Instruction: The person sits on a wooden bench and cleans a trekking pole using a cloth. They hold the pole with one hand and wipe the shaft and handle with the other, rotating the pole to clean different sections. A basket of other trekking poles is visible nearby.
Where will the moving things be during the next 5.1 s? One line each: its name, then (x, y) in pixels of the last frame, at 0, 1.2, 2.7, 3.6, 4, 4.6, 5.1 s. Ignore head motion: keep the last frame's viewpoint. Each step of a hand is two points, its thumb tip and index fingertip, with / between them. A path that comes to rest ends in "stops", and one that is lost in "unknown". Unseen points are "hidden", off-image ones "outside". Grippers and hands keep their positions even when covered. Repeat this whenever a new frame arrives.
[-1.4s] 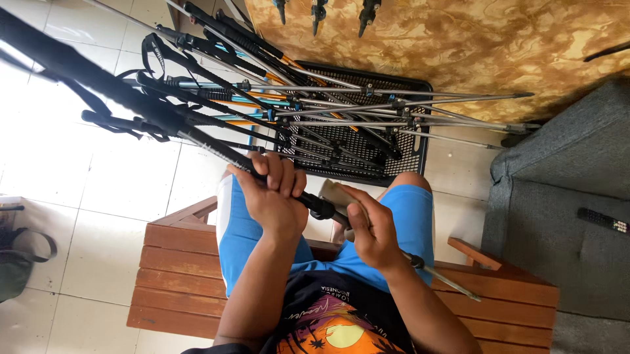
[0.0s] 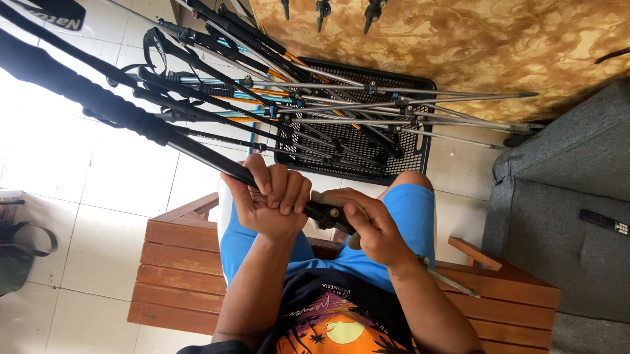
black and silver trekking pole: (317, 211) (309, 208) (313, 224) (314, 213) (317, 206) (320, 208) (325, 203)
small beige cloth: (346, 210) (332, 214) (347, 205) (348, 217) (348, 213) (361, 218) (355, 217)
left hand: (223, 175)/(263, 192) (218, 173)/(261, 192) (209, 190)/(259, 214) (218, 175)/(263, 190) (228, 170)/(269, 181) (224, 171)/(261, 175) (248, 166)/(267, 151)
right hand: (350, 200)/(322, 197) (332, 223)/(316, 210) (346, 214)/(331, 209) (346, 218)/(333, 205) (345, 222)/(328, 209) (353, 213)/(339, 209) (324, 218)/(342, 190)

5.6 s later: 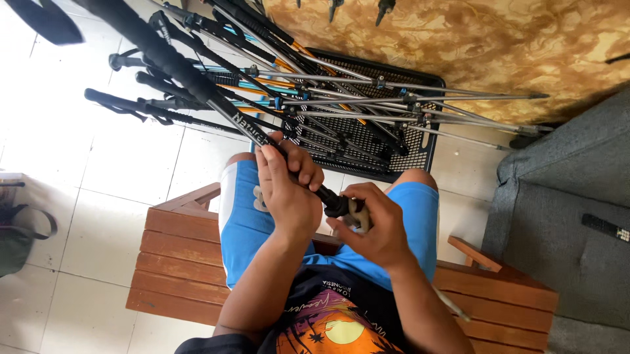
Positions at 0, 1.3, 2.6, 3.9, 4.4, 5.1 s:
black and silver trekking pole: (333, 202) (331, 196) (335, 204) (346, 203) (340, 202) (339, 190)
small beige cloth: (357, 216) (354, 206) (370, 216) (375, 221) (371, 221) (395, 191)
left hand: (265, 150)/(280, 139) (246, 148)/(283, 160) (243, 158)/(284, 168) (270, 148)/(296, 152) (260, 148)/(289, 150) (268, 151)/(296, 142)
right hand: (328, 219)/(345, 195) (374, 215)/(370, 173) (345, 211)/(346, 193) (352, 214)/(348, 190) (344, 214)/(341, 190) (393, 190)/(386, 164)

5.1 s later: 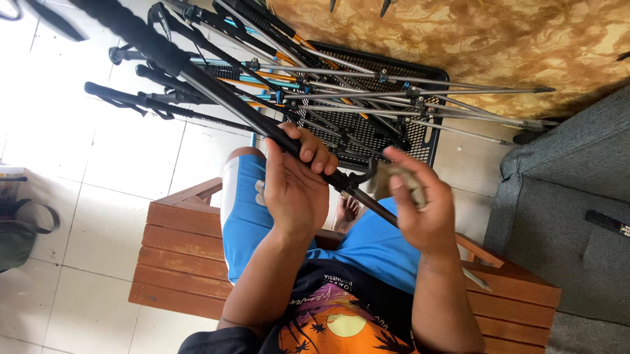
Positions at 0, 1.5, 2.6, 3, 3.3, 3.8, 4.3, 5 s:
black and silver trekking pole: (341, 182) (335, 184) (334, 201) (313, 189) (308, 189) (318, 199) (313, 182) (287, 165)
small beige cloth: (398, 183) (395, 187) (350, 198) (373, 206) (367, 217) (352, 213) (355, 179) (360, 196)
left hand: (268, 142)/(297, 133) (264, 146)/(286, 126) (235, 156)/(276, 163) (206, 152)/(247, 161) (207, 148)/(239, 153) (224, 156)/(260, 159) (242, 154)/(281, 158) (209, 155)/(250, 136)
right hand: (396, 182)/(389, 155) (400, 192)/(384, 188) (348, 205)/(332, 176) (356, 210)/(353, 195) (343, 212)/(346, 208) (332, 212)/(339, 207) (348, 202)/(343, 173) (344, 199)/(347, 181)

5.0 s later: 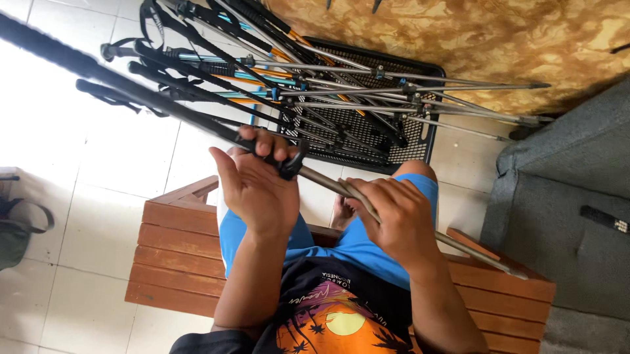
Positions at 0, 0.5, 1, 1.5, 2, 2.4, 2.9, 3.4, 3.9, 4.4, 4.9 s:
black and silver trekking pole: (287, 165) (309, 154) (311, 147) (308, 145) (300, 150) (299, 150) (292, 161) (281, 162) (300, 185) (293, 189) (265, 180)
small beige cloth: (360, 197) (373, 212) (374, 208) (371, 210) (367, 211) (366, 206) (370, 195) (398, 186) (324, 186) (323, 192) (320, 183)
left hand: (208, 154)/(249, 135) (295, 162)/(278, 113) (328, 165)/(301, 162) (325, 161)/(308, 154) (318, 160)/(306, 150) (311, 167)/(254, 139) (243, 143)/(274, 139) (224, 151)/(258, 148) (242, 160)/(276, 166) (226, 177)/(269, 180) (196, 173)/(240, 175)
right hand: (344, 199)/(347, 181) (371, 196)/(359, 190) (374, 187)/(361, 182) (369, 192)/(356, 186) (363, 190)/(348, 186) (359, 190)/(347, 180) (356, 191)/(355, 178) (399, 188)/(386, 170) (312, 198)/(314, 159) (322, 200)/(320, 167) (313, 197)/(322, 172)

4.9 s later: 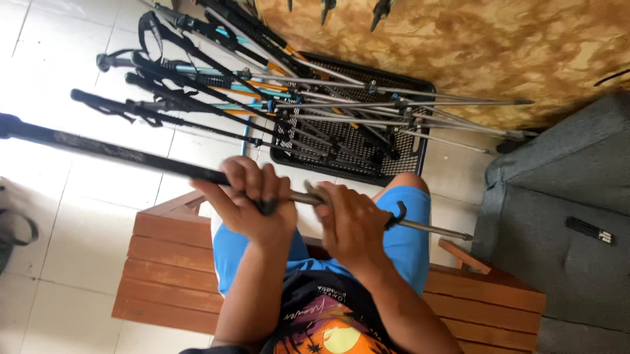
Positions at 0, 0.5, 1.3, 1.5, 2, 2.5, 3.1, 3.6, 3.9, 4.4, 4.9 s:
black and silver trekking pole: (264, 191) (275, 196) (241, 179) (265, 189) (247, 182) (290, 180) (304, 202) (301, 193) (290, 200) (285, 194) (293, 196)
small beige cloth: (317, 194) (316, 213) (376, 215) (347, 201) (325, 192) (321, 182) (338, 194) (338, 192) (332, 192) (316, 197) (317, 199)
left hand: (194, 184)/(239, 186) (209, 177)/(250, 185) (162, 168)/(209, 173) (190, 180)/(236, 185) (174, 171)/(214, 179) (245, 172)/(258, 166) (270, 184)/(286, 189) (264, 180)/(281, 179) (241, 185)/(264, 181) (245, 174)/(262, 178) (255, 182)/(270, 184)
right hand: (310, 207)/(318, 182) (303, 219)/(310, 201) (365, 224)/(371, 206) (338, 207)/(341, 188) (319, 212)/(327, 190) (301, 196)/(301, 164) (323, 208)/(336, 211) (317, 217)/(325, 180) (325, 215)/(324, 173) (309, 213)/(320, 187) (307, 213)/(316, 188)

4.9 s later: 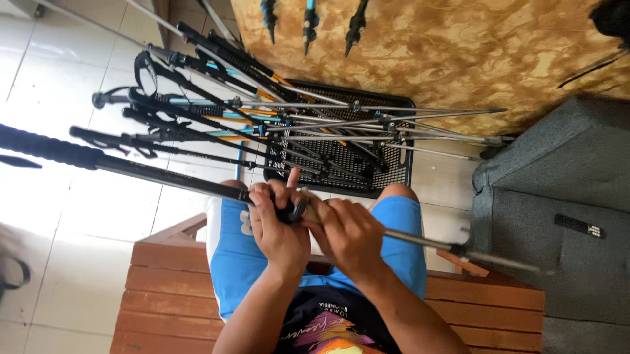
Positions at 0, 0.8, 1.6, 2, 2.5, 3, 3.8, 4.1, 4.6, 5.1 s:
black and silver trekking pole: (289, 207) (304, 221) (284, 205) (299, 211) (244, 209) (226, 205) (310, 197) (312, 197) (308, 192) (288, 191)
small beige cloth: (311, 208) (326, 222) (356, 214) (324, 215) (349, 213) (369, 206) (330, 205) (336, 202) (352, 204) (332, 201)
left hand: (253, 196)/(267, 198) (267, 206)/(282, 222) (243, 192)/(260, 193) (252, 203)/(275, 201) (190, 204)/(213, 203) (169, 202)/(193, 196) (317, 211)/(293, 177) (329, 207)/(314, 178) (326, 199)/(311, 184) (308, 188)/(289, 175)
right hand: (303, 222)/(310, 198) (326, 235)/(320, 218) (354, 226)/(359, 209) (316, 224)/(321, 207) (346, 226)/(351, 203) (366, 216)/(375, 198) (324, 214)/(326, 200) (330, 210)/(337, 208) (354, 215)/(352, 192) (318, 211)/(325, 185)

